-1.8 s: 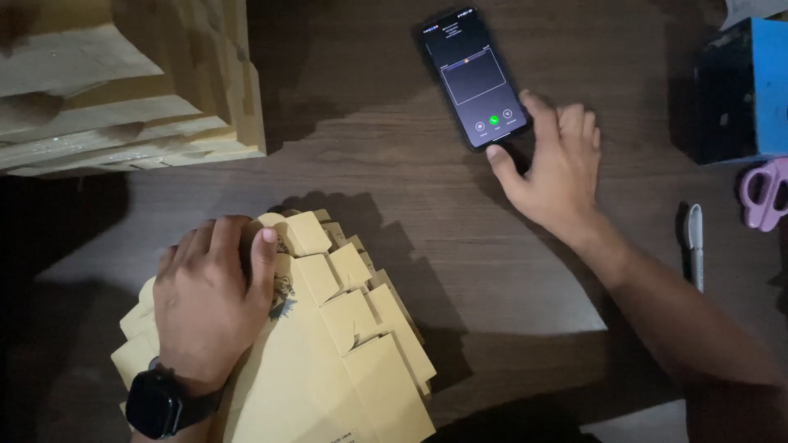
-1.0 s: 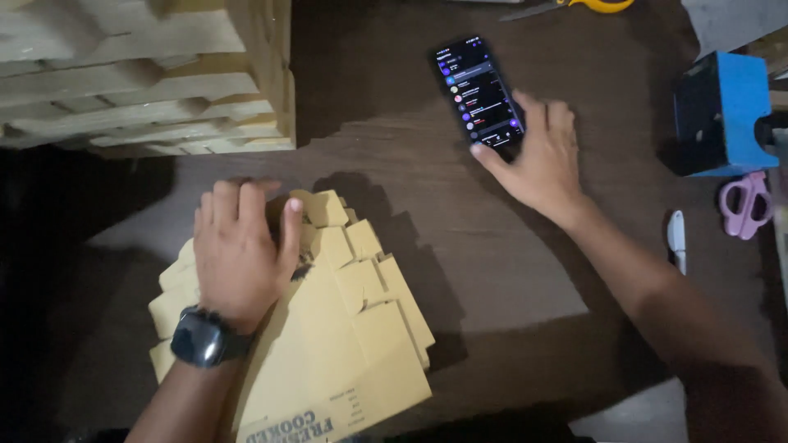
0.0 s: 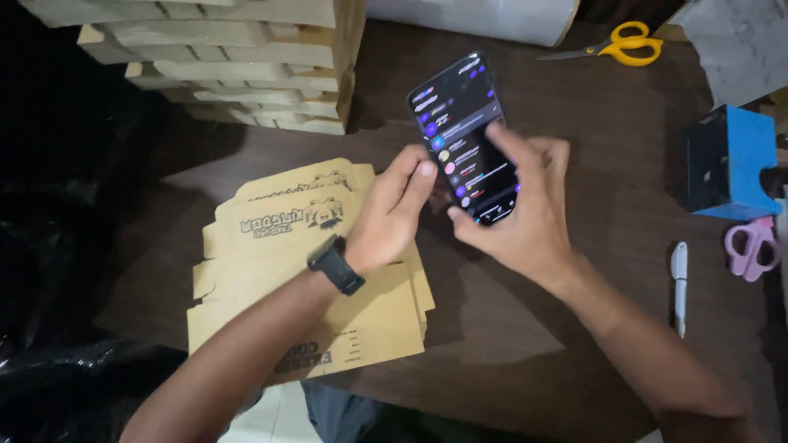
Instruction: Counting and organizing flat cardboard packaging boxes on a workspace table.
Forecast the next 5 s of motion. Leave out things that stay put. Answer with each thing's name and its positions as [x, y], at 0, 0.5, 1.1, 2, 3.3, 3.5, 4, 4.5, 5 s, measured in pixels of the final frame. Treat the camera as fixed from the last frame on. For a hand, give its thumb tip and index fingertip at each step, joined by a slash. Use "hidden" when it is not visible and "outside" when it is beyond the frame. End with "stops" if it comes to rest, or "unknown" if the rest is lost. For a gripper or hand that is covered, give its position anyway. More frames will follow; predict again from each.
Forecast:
black smartphone: [465, 139] [449, 152] [473, 144] [479, 151] stops
left hand: [430, 163]/[446, 171] [409, 159]/[423, 161] [439, 198]/[418, 122] [441, 218]/[421, 128] [442, 215]/[419, 127] [438, 215]/[416, 130] [445, 211]/[416, 129] [440, 210]/[415, 129] [436, 213]/[418, 129]
right hand: [453, 215]/[495, 120] [468, 214]/[450, 164] [464, 226]/[480, 137] [480, 218]/[469, 151] [465, 215]/[472, 160] [456, 233]/[470, 160] [461, 230]/[467, 157] [455, 235]/[467, 158] [456, 236]/[467, 154]

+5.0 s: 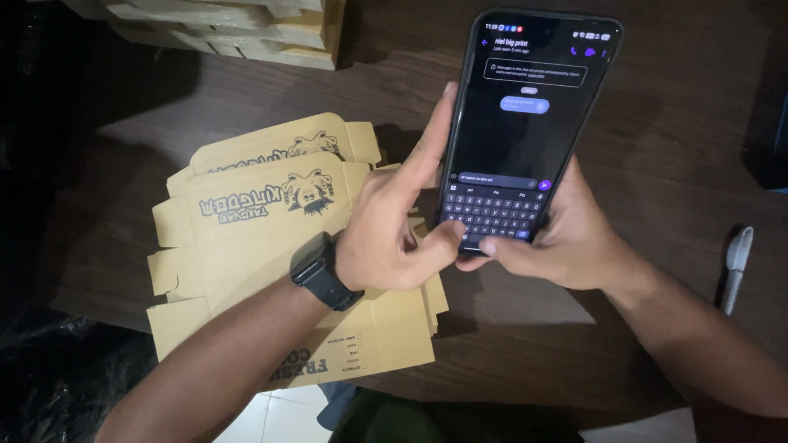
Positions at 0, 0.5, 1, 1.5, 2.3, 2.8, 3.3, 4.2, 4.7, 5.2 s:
black smartphone: [522, 133] [521, 133] [522, 134] [519, 135] [525, 135] [520, 133] [519, 139] [518, 135] [521, 133] [513, 146]
left hand: [459, 220]/[442, 102] [468, 227]/[445, 102] [464, 228]/[445, 105] [463, 227]/[441, 104] [459, 229]/[446, 106] [455, 224]/[441, 107] [472, 211]/[440, 102] [478, 220]/[438, 99] [472, 219]/[440, 100] [462, 200]/[438, 118]
right hand: [483, 248]/[510, 138] [489, 237]/[512, 144] [503, 238]/[515, 147] [484, 243]/[510, 142] [491, 220]/[512, 140] [492, 246]/[511, 144] [500, 242]/[512, 143] [500, 242]/[512, 150] [536, 193]/[503, 132] [510, 214]/[482, 157]

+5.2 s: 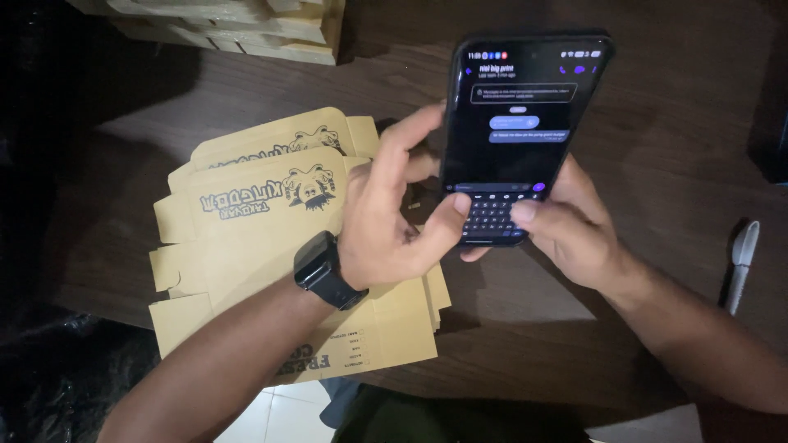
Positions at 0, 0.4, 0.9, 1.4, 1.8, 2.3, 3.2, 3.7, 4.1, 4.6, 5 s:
black smartphone: [516, 139] [535, 137] [553, 144] [548, 142] [544, 140] [538, 135] [511, 130] [504, 130] [495, 139] [484, 157] [501, 149]
left hand: [464, 194]/[439, 111] [457, 185]/[467, 113] [472, 198]/[483, 127] [472, 192]/[481, 119] [472, 190]/[479, 115] [469, 187]/[472, 111] [442, 167]/[443, 94] [445, 167]/[442, 97] [446, 167]/[433, 122] [418, 158]/[414, 169] [439, 163]/[443, 149]
right hand: [513, 208]/[485, 150] [566, 165]/[490, 152] [584, 140]/[494, 146] [538, 179]/[498, 191] [557, 160]/[492, 176] [547, 163]/[496, 172] [476, 227]/[485, 139] [493, 212]/[496, 130] [489, 218]/[488, 144] [491, 210]/[480, 174] [521, 175]/[479, 167]

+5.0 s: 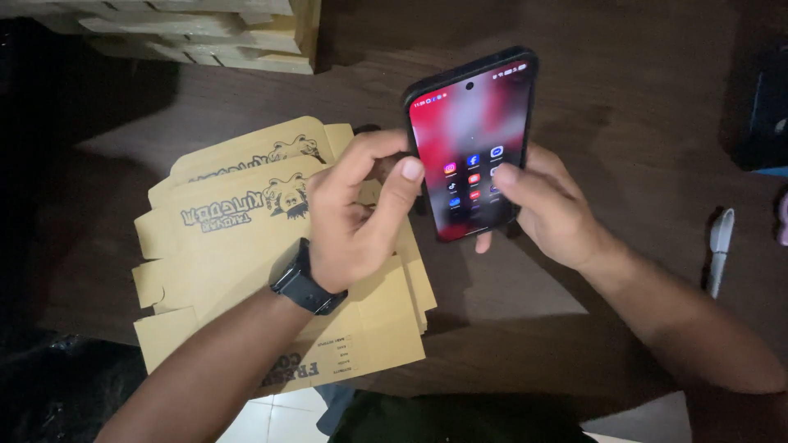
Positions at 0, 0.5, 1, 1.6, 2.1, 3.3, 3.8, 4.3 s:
black smartphone: [472, 148] [469, 146] [463, 148] [439, 168] [464, 149] [455, 151] [473, 170] [466, 165]
left hand: [410, 164]/[415, 150] [404, 156]/[411, 133] [418, 164]/[406, 146] [400, 141]/[378, 158] [406, 168]/[412, 112] [400, 152]/[377, 74] [419, 168]/[408, 95] [413, 163]/[393, 87]
right hand: [492, 173]/[454, 166] [500, 171]/[451, 154] [495, 187]/[457, 161] [467, 211]/[457, 183] [475, 186]/[456, 178] [499, 167]/[473, 141] [516, 135]/[519, 155] [509, 157]/[504, 148]

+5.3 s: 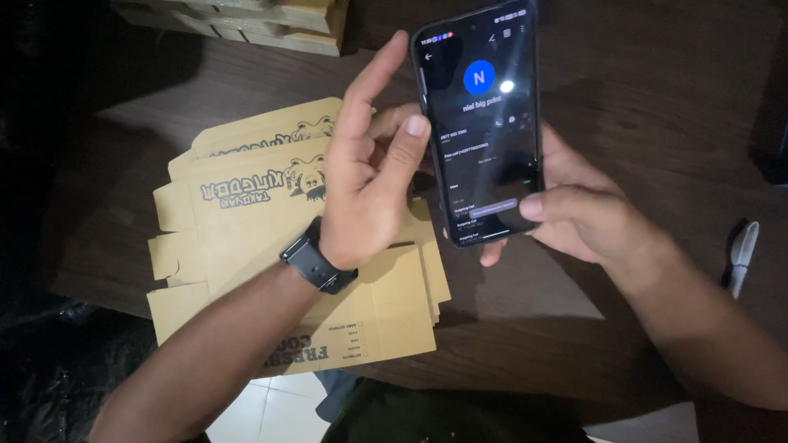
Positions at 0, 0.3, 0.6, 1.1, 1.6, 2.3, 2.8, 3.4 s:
black smartphone: [480, 123] [505, 110] [508, 109] [512, 109] [518, 110] [529, 116] [526, 109] [588, 67]
left hand: [421, 124]/[395, 44] [442, 149]/[430, 59] [445, 149]/[434, 57] [446, 151]/[433, 58] [451, 154]/[438, 60] [459, 165]/[447, 77] [457, 158]/[442, 70] [510, 235]/[544, 224]
right hand: [522, 208]/[479, 118] [521, 215]/[504, 100] [518, 213]/[511, 90] [494, 224]/[508, 101] [510, 213]/[514, 100] [519, 183]/[515, 123] [561, 165]/[516, 110] [659, 28]/[609, 73]

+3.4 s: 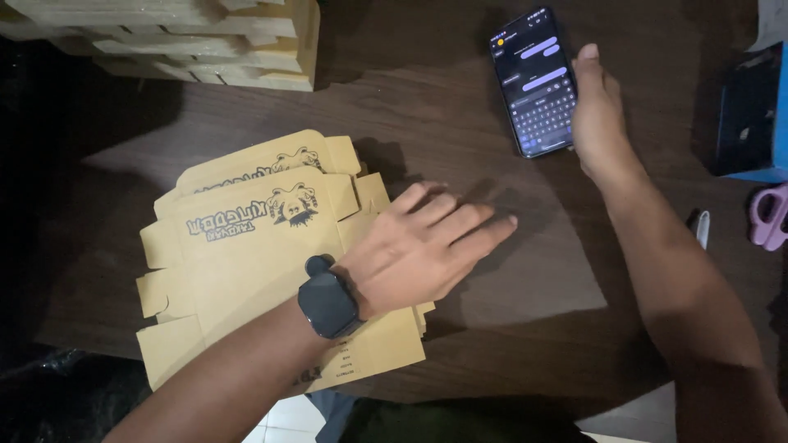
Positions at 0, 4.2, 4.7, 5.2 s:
black smartphone: [537, 82] [521, 102] stops
right hand: [592, 45]/[557, 86] [546, 108]/[535, 103] [555, 108]/[542, 103] [512, 134]/[572, 59]

